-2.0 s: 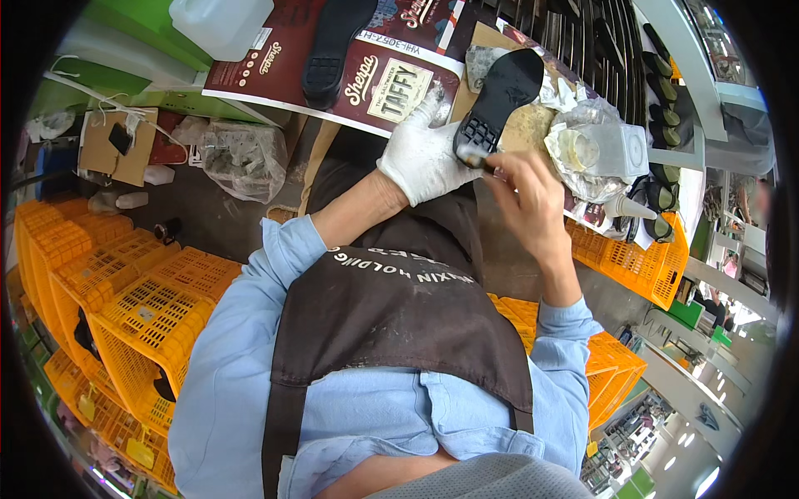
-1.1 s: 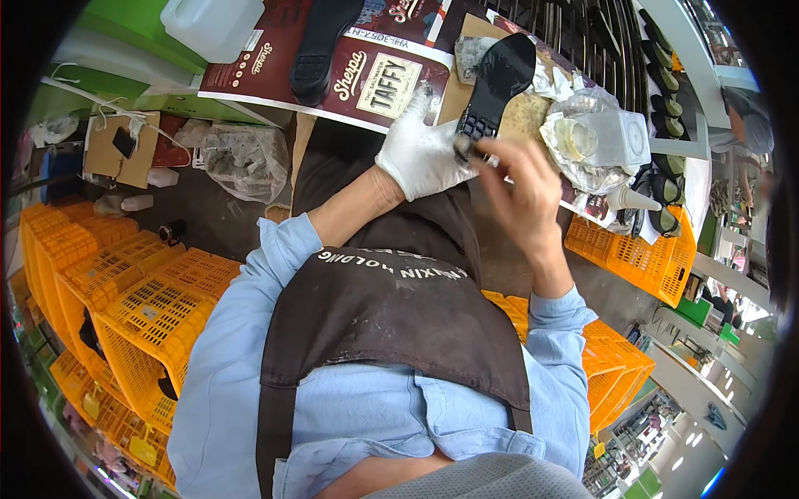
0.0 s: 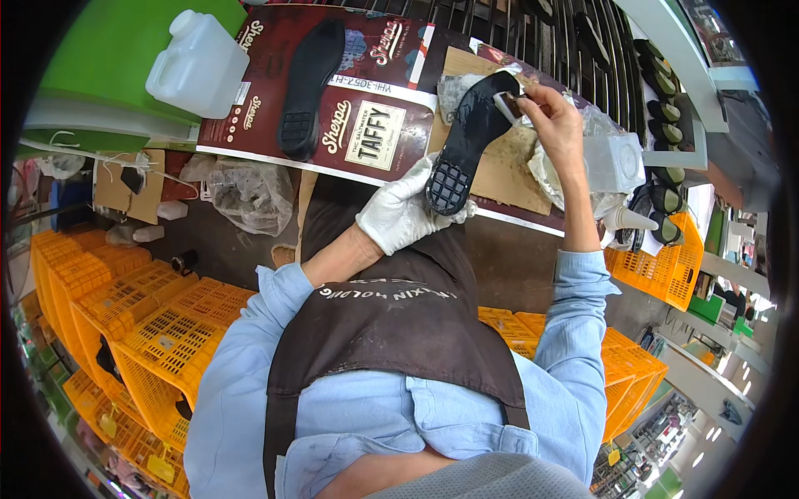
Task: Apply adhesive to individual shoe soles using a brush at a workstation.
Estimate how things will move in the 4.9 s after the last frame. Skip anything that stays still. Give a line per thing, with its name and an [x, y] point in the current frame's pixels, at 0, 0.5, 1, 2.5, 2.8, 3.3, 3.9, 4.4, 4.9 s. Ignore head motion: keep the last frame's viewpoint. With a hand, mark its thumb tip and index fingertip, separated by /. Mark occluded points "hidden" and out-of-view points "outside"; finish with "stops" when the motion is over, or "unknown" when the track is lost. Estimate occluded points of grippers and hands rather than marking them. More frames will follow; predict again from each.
black shoe sole: [469, 140] [453, 136] [446, 135] [445, 132] [444, 133] [454, 136] hidden hidden hidden
small glue brush: [509, 105] [525, 66] [467, 85] [531, 78] [511, 88] [560, 117] [559, 158] [558, 178] [579, 171]
left hand: [418, 164]/[447, 157] [386, 164]/[421, 147] [378, 159]/[413, 141] [371, 158]/[405, 149] [368, 159]/[402, 147] [378, 201]/[416, 144] outside [381, 93]/[372, 65] [322, 133]/[285, 103]
right hand: [532, 97]/[536, 88] [527, 64]/[530, 58] [480, 69]/[476, 59] [526, 73]/[530, 66] [527, 80]/[532, 73] [571, 124]/[576, 115] [571, 169]/[577, 159] [565, 185]/[573, 174] [581, 174]/[592, 167]

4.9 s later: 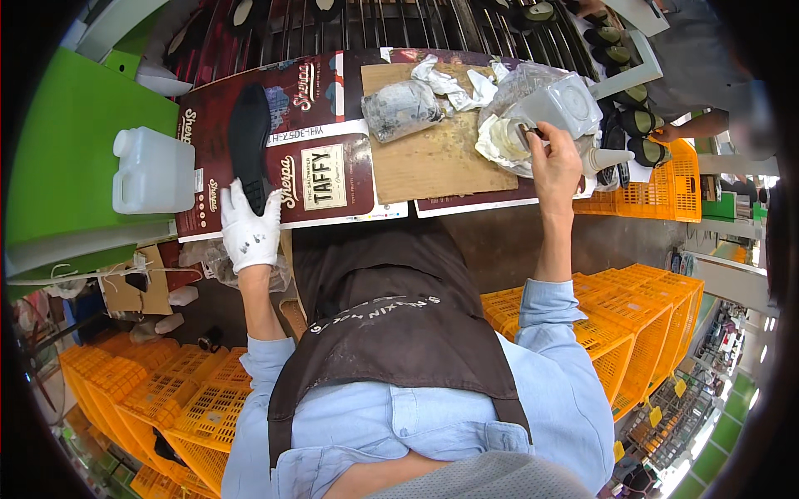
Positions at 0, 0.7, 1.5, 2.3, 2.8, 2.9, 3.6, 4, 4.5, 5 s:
small glue brush: [529, 133] [522, 133] [523, 130] [420, 129] [433, 93] [428, 97] [422, 59] [388, 114] [375, 138] [354, 134]
black shoe sole: [250, 143] [241, 152] [393, 138] [395, 152] [386, 154] [382, 157] [362, 163] [360, 174] [357, 189] [345, 193]
left hand: [277, 193]/[237, 178] [237, 182]/[220, 170] [399, 201]/[401, 176] [421, 223]/[420, 186] [408, 225]/[411, 187] [404, 226]/[408, 186] [380, 227]/[385, 187] [378, 226]/[386, 186] [377, 223]/[387, 181] [376, 229]/[383, 189]
right hand: [533, 135]/[541, 125] [525, 134]/[530, 126] [529, 136]/[535, 125] [441, 119]/[439, 106] [447, 86]/[446, 77] [445, 79]/[444, 70] [424, 53]/[420, 45] [393, 84]/[386, 76] [376, 109]/[369, 104] [359, 129]/[351, 122]

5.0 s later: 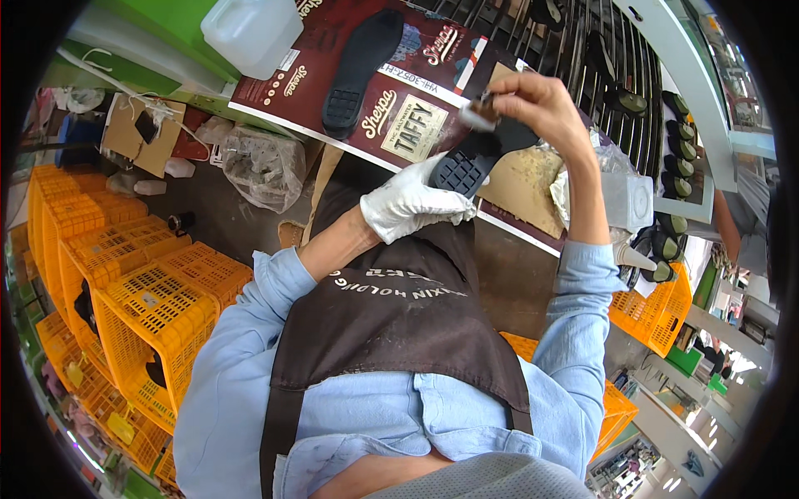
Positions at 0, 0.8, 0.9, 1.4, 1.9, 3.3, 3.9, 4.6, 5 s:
small glue brush: [481, 112] [491, 153] [481, 192] [484, 183] [453, 201] [556, 112] [536, 96] [482, 121] [500, 92]
black shoe sole: [478, 155] [493, 144] [493, 145] [503, 144] [505, 141] [500, 138] [486, 136] [473, 145] [479, 137]
left hand: [464, 202]/[477, 173] [425, 131]/[476, 146] [421, 130]/[482, 149] [431, 127]/[499, 155] [437, 128]/[499, 151] [438, 151]/[473, 159] [411, 148]/[445, 145] [406, 146]/[443, 146] [402, 143]/[439, 144]
right hand: [490, 111]/[482, 101] [505, 178]/[505, 161] [501, 205]/[500, 188] [495, 218]/[499, 200] [468, 215]/[467, 198] [567, 111]/[569, 104] [548, 92]/[546, 85] [500, 97]/[494, 84] [509, 91]/[504, 78]

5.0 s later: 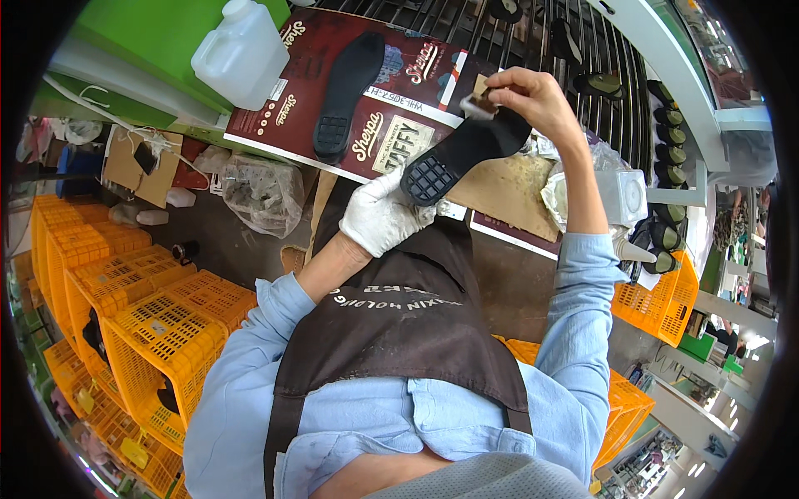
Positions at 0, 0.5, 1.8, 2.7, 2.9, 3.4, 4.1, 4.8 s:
small glue brush: [481, 105] [516, 85] [572, 192] [580, 195] stops
black shoe sole: [346, 95] [346, 95] [346, 95] [351, 82] [350, 81] [331, 87] [509, 201] [447, 480]
left hand: [391, 164]/[427, 161] [390, 166]/[422, 159] outside [350, 111]/[317, 95] [361, 139]/[331, 101] [334, 120]/[320, 99] [432, 240]/[460, 207] [455, 338]/[475, 335]
right hand: [489, 102]/[484, 90] [531, 80]/[531, 72] [582, 201]/[589, 193] [583, 201]/[589, 197] [575, 201]/[580, 195] [492, 205]/[493, 194] [456, 215]/[448, 206] [448, 484]/[440, 478]

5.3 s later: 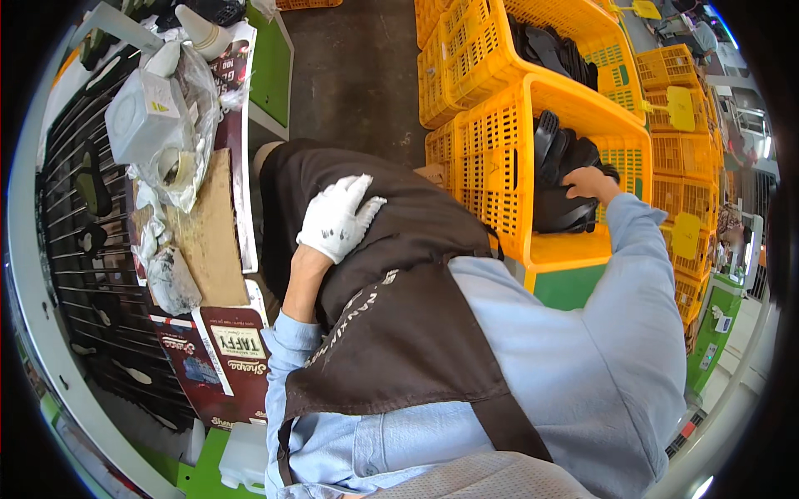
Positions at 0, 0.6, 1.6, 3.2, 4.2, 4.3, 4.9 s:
black shoe sole: hidden hidden hidden [475, 85] [398, 58] [395, 35] [407, 35]
black shoe sole: hidden hidden hidden hidden [540, 16] [542, 16] [440, 64]
left hand: [377, 203]/[367, 180] [431, 158]/[427, 140] [521, 211]/[537, 170] [494, 123]/[492, 126] [432, 82]/[415, 71] [432, 64]/[421, 56] [443, 73]/[452, 76]
right hand: [569, 197]/[564, 185] [541, 156]/[536, 154] [486, 44]/[501, 32] [506, 10]/[500, 11] [545, 10]/[550, 15] [548, 5]/[553, 9] [485, 31]/[477, 37]

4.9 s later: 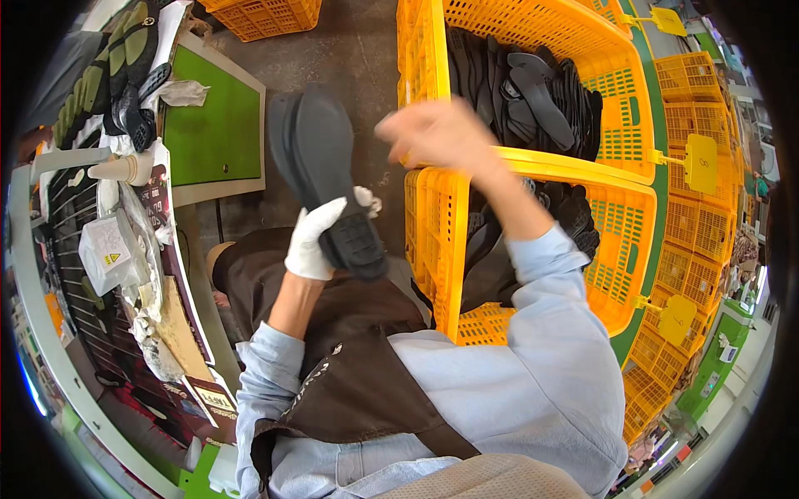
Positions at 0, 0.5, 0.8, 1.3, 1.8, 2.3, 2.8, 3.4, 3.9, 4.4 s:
black shoe sole: [290, 156] [199, 287] [211, 276] [260, 217] [307, 197] [234, 253] [175, 332] [457, 125] [487, 114] [399, 188]
black shoe sole: [335, 185] [212, 285] [221, 272] [281, 220] [296, 215] [230, 252] [174, 330] [457, 125] [487, 114] [399, 188]
black shoe sole: [539, 100] [534, 85] [533, 83] [474, 93] [284, 223] [227, 248] [171, 328] [475, 119] [492, 109] [370, 223]
bunch of black shoe soles: [593, 122] [593, 122] [593, 122] [593, 122] [593, 122] [593, 122] [593, 121] [584, 122] [583, 105] outside
left hand: [333, 203]/[354, 193] [231, 317]/[225, 268] [242, 308]/[236, 261] [269, 248]/[301, 212] [260, 252]/[287, 224] [220, 281]/[238, 232] [171, 348]/[173, 312] [450, 192]/[440, 163] [485, 161]/[470, 139] [395, 250]/[404, 193]
right hand: [399, 117]/[398, 119] [528, 110]/[552, 94] [532, 109]/[548, 94] [467, 84]/[456, 67] [299, 258]/[278, 243] [563, 80]/[561, 70] [591, 132]/[600, 131] [587, 130]/[586, 130] [591, 98]/[595, 104] outside

